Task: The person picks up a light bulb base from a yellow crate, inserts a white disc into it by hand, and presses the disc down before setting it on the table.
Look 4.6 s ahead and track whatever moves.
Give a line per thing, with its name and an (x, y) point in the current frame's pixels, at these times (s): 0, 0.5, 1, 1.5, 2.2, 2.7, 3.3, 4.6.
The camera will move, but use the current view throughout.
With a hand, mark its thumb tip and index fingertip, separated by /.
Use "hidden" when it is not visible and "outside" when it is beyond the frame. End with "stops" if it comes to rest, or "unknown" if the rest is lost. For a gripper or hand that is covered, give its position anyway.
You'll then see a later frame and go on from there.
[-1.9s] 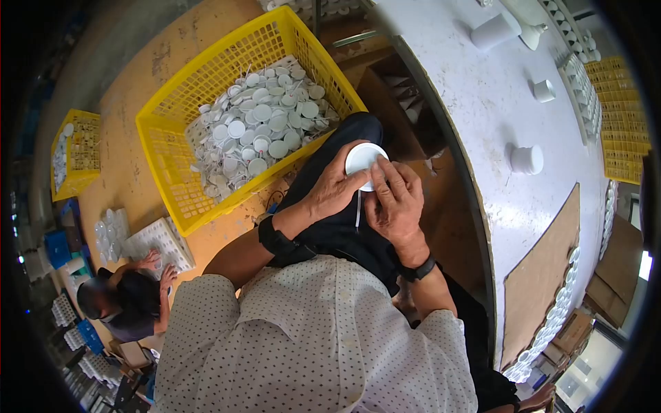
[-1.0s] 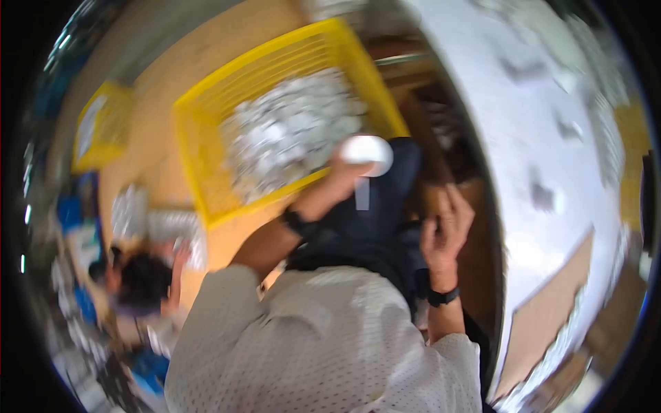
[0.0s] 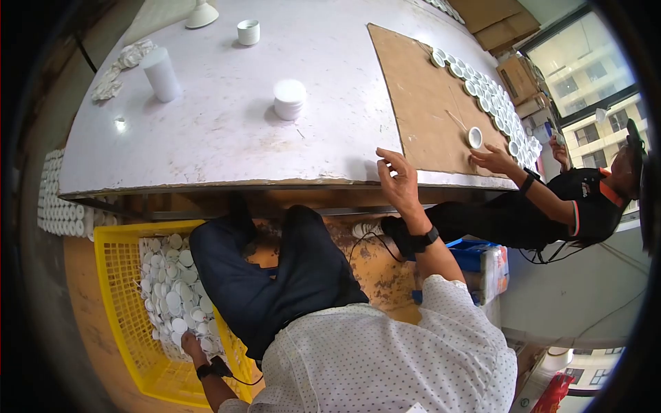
white lamp base with wire: (474, 137) (474, 137) (474, 137) (474, 137) (474, 137) (470, 127) (460, 119) (209, 352)
left hand: (188, 332)/(190, 330) (200, 312)/(198, 307) (209, 320)/(207, 317) (225, 319)/(226, 316) (226, 315)/(230, 318) (215, 314)/(214, 311) (209, 274)/(206, 264) (256, 279)/(222, 259)
right hand: (382, 162)/(379, 150) (434, 131)/(443, 121) outside (390, 96)/(400, 86) (414, 134)/(421, 128) (460, 127)/(479, 132) (436, 135)/(457, 120) (302, 74)/(300, 69)

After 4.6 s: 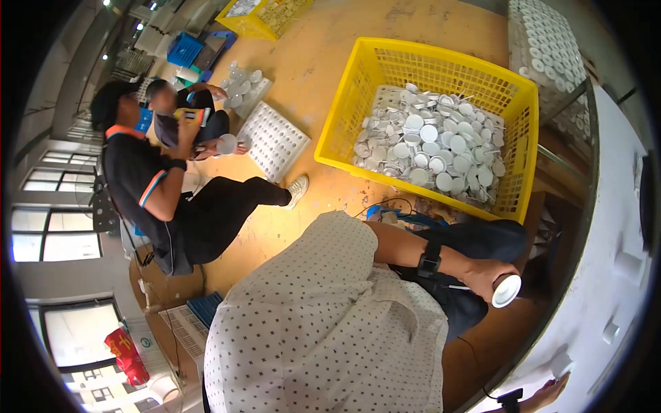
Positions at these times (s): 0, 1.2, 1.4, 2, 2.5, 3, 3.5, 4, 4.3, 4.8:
white lamp base with wire: (505, 290) (502, 282) (502, 283) (503, 276) (519, 270) (518, 282) (514, 284) (510, 288) (505, 255) (428, 150)
white plastic disc: hidden hidden hidden (537, 319) (520, 289) (509, 281) (504, 277) (501, 282) (501, 254) (428, 150)
left hand: (489, 304)/(516, 280) (489, 299)/(510, 276) (489, 304)/(513, 273) (492, 296)/(514, 265) (498, 282)/(522, 253) (500, 291)/(521, 264) (504, 282)/(520, 266) (502, 283)/(516, 272) (510, 250)/(511, 243) (432, 159)/(426, 144)
right hand: (566, 375)/(569, 370) (551, 399)/(551, 399) (548, 385)/(549, 382) (539, 324)/(538, 319) (525, 296)/(522, 291) (512, 288)/(514, 282) (507, 282)/(512, 279) (504, 287)/(507, 293) (511, 291)/(512, 286) (503, 278)/(500, 276)

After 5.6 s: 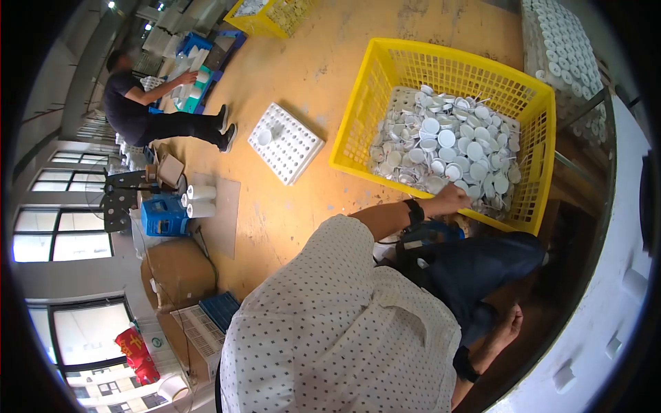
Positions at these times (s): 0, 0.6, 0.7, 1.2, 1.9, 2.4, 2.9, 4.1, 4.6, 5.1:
left hand: (470, 199)/(464, 203) (497, 257)/(497, 254) (494, 263)/(494, 258) (494, 262)/(494, 255) (495, 255)/(495, 257) (502, 285)/(497, 287) (495, 275)/(493, 277) (510, 278)/(495, 282) (511, 273)/(498, 276) (511, 265)/(502, 267)
right hand: (515, 307)/(513, 304) (519, 320)/(518, 316) (522, 317)/(520, 312) (522, 317)/(519, 313) (519, 329)/(519, 326) (548, 385)/(552, 401) (554, 372)/(564, 386) (549, 375)/(558, 384) (553, 393)/(553, 392) (521, 398)/(523, 402)

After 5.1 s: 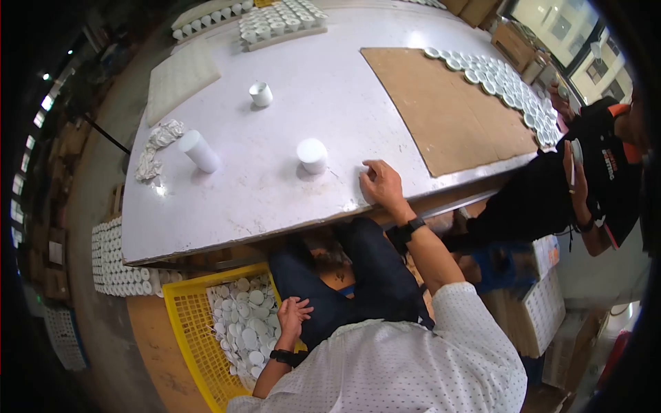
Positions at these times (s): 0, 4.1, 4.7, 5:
left hand: (289, 298)/(296, 299) (291, 312)/(298, 309) (295, 300)/(299, 298) (293, 302)/(294, 300)
right hand: (365, 175)/(367, 165) (363, 162)/(365, 154) (365, 177)/(365, 172) (431, 121)/(443, 113)

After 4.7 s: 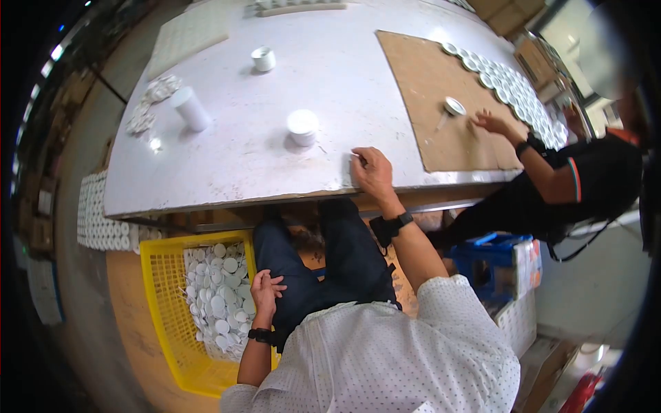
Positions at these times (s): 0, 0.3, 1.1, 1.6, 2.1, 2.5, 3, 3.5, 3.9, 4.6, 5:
white lamp base with wire: (453, 106) (453, 106) (337, 192) (267, 248) (262, 249) (268, 238) (271, 238) (278, 241) (281, 245) (282, 250) (267, 256)
white plastic disc: (303, 121) (303, 121) (303, 121) (303, 119) (315, 114) (322, 162) (295, 222) (280, 238) (283, 244) (285, 248) (270, 254)
left hand: (266, 272)/(271, 271) (263, 274)/(265, 272) (342, 224)/(315, 190) (290, 254)/(267, 236) (285, 255)/(265, 237) (290, 247)/(264, 220) (293, 249)/(265, 218) (290, 244)/(272, 224) (279, 243)/(274, 226) (279, 246)/(273, 230) (274, 257)/(258, 241)
right hand: (356, 157)/(357, 151) (435, 113)/(450, 107) (333, 214)/(342, 160) (311, 114)/(323, 112) (323, 107)/(328, 115) (326, 160)/(328, 154) (300, 215)/(297, 210) (284, 235)/(286, 225) (283, 240)/(285, 227) (284, 240)/(286, 233) (289, 237)/(289, 231)

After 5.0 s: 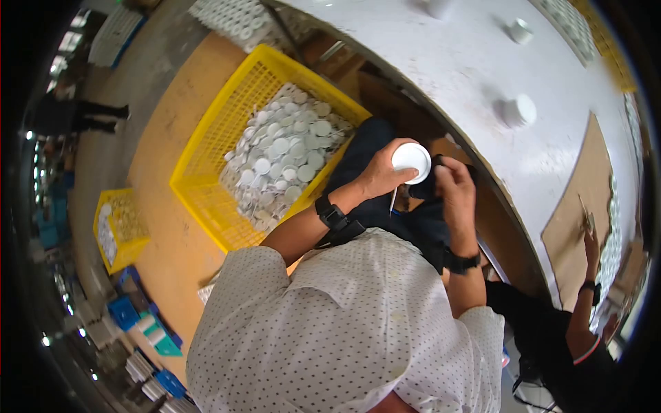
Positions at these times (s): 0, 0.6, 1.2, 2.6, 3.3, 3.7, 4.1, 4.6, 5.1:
white lamp base with wire: (411, 163) (263, 165) hidden hidden hidden hidden hidden hidden hidden
white lamp base with wire: hidden (592, 205) (589, 207) (424, 154) (456, 157) (456, 167) (452, 169) (422, 161) (262, 156)
white plastic disc: (411, 163) (265, 163) hidden hidden hidden hidden hidden hidden hidden
white plastic disc: (525, 108) (525, 108) (525, 108) (527, 110) (510, 158) (453, 164) (448, 167) (422, 161) (261, 157)
left hand: (413, 169)/(411, 143) (259, 164)/(249, 157) (322, 140)/(321, 131) (424, 177)/(422, 144) (448, 178)/(452, 137) (454, 186)/(457, 148) (447, 179)/(451, 147) (419, 155)/(421, 139) (265, 172)/(262, 164)
right hand: (441, 169)/(443, 164) (576, 205)/(578, 209) (585, 200)/(591, 213) (531, 111)/(531, 125) (513, 159)/(508, 159) (458, 165)/(459, 165) (451, 162)/(458, 169) (442, 158)/(445, 162) (498, 183)/(495, 186)

